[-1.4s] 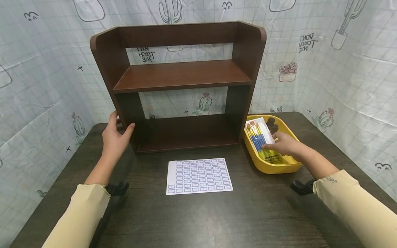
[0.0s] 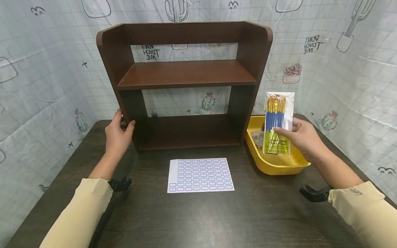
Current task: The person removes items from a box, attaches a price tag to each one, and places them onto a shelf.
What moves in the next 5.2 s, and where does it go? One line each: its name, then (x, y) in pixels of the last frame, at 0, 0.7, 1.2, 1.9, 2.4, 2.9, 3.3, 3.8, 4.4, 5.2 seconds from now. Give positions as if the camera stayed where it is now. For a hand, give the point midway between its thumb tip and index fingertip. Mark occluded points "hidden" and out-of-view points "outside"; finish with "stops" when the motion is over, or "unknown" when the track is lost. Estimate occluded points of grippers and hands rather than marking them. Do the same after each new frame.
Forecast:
pack of artist paintbrushes: (278, 123) (254, 132) (225, 154) (212, 167) (208, 176) (210, 182) stops
white sheet of price labels: (200, 175) (200, 175) (201, 175) (193, 173) (180, 147) (182, 133) (193, 131) (213, 136) (213, 136) (193, 139)
small blue-bordered price sticker: (173, 185) (173, 185) (173, 185) (166, 185) (161, 165) (165, 155) (176, 157) (191, 164) (194, 157) (200, 155)
left hand: (139, 114) (161, 151) (189, 164) (180, 156) (168, 134) (164, 126) (171, 129) (187, 132) (201, 145) (205, 145)
right hand: (280, 125) (255, 134) (229, 154) (219, 167) (215, 175) (219, 179) (226, 164) (223, 151) (224, 149) (210, 154)

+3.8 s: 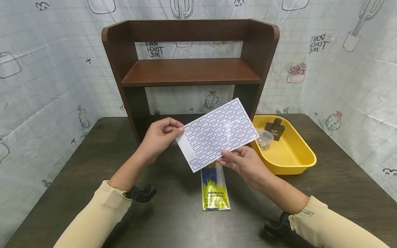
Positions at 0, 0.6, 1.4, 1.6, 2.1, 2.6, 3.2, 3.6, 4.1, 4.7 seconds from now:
white sheet of price labels: (216, 134) (216, 134) (197, 137) (197, 135) (197, 134) (197, 133) (196, 132) (195, 134) (181, 136) (162, 163)
small blue-bordered price sticker: (194, 162) (197, 156) (204, 153) (205, 153) (206, 151) (206, 150) (206, 150) (203, 152) (209, 154) (220, 160)
left hand: (190, 130) (204, 144) (209, 143) (210, 142) (211, 141) (210, 139) (210, 139) (207, 139) (185, 136) (148, 167)
right hand: (226, 150) (227, 148) (214, 152) (215, 152) (216, 151) (215, 150) (215, 150) (214, 153) (220, 156) (230, 161)

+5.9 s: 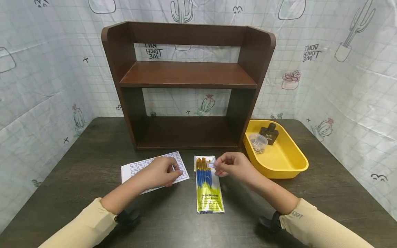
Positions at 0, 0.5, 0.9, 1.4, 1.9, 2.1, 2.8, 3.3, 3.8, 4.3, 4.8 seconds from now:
pack of artist paintbrushes: (208, 184) (208, 184) (208, 184) (208, 183) (208, 184) (208, 184) (207, 184) (207, 184) (206, 182) (205, 164) (203, 155)
small blue-bordered price sticker: (211, 165) (208, 169) (207, 169) (208, 170) (206, 172) (206, 173) (206, 174) (205, 173) (206, 172) (204, 154) (200, 146)
left hand: (186, 173) (200, 173) (203, 175) (205, 177) (204, 178) (205, 178) (204, 177) (204, 177) (205, 174) (201, 157) (199, 151)
right hand: (222, 166) (218, 169) (218, 170) (217, 171) (215, 173) (215, 174) (219, 174) (216, 174) (219, 172) (218, 178) (214, 177)

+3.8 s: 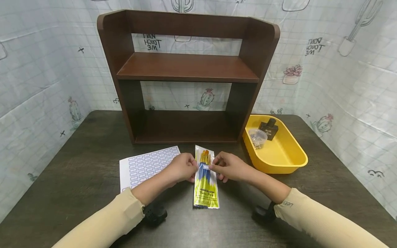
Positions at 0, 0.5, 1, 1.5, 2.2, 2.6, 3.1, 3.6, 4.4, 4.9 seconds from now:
pack of artist paintbrushes: (205, 177) (204, 159) (202, 150) (203, 149) (202, 145) (201, 133) (203, 87) (199, 61) (195, 61) (194, 64)
small blue-bordered price sticker: (205, 167) (203, 148) (200, 140) (200, 139) (199, 135) (198, 123) (201, 75) (195, 50) (194, 56) (193, 59)
left hand: (204, 169) (201, 152) (198, 146) (198, 145) (133, 104) (136, 104) (135, 106) stops
right hand: (218, 167) (217, 173) (214, 172) (214, 170) (213, 168) (213, 157) (212, 115) (205, 80) (201, 67) (203, 70)

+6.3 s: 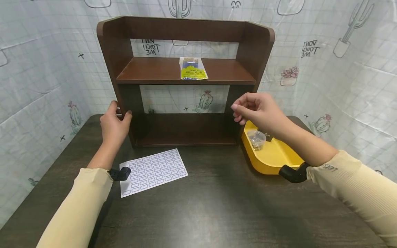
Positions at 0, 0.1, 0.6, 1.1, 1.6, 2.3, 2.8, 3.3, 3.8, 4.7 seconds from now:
black perfume bottle: (268, 137) (268, 137) (268, 137) (268, 137) (267, 131) (265, 131) (265, 128) (264, 120) (257, 126) (216, 158)
right hand: (239, 111) (245, 115) (277, 117) (276, 117) (275, 123) (276, 126) (276, 122) (276, 114) (270, 123) (226, 151)

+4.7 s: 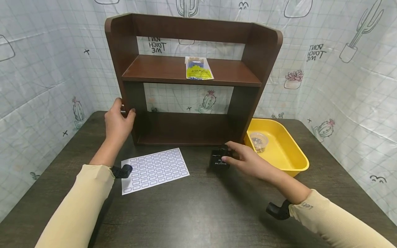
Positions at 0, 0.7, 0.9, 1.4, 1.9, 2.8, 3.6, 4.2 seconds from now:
white sheet of price labels: (155, 171) (155, 171) (155, 171) (155, 171) (155, 171) (156, 171) (188, 134) (199, 130)
black perfume bottle: (220, 158) (212, 165) stops
left hand: (138, 108) (138, 107) (138, 107) (138, 107) (141, 138) (146, 158) (173, 127) (181, 125)
right hand: (229, 152) (221, 160) (221, 161) (221, 162) (221, 165) (219, 163) (225, 133) (235, 126)

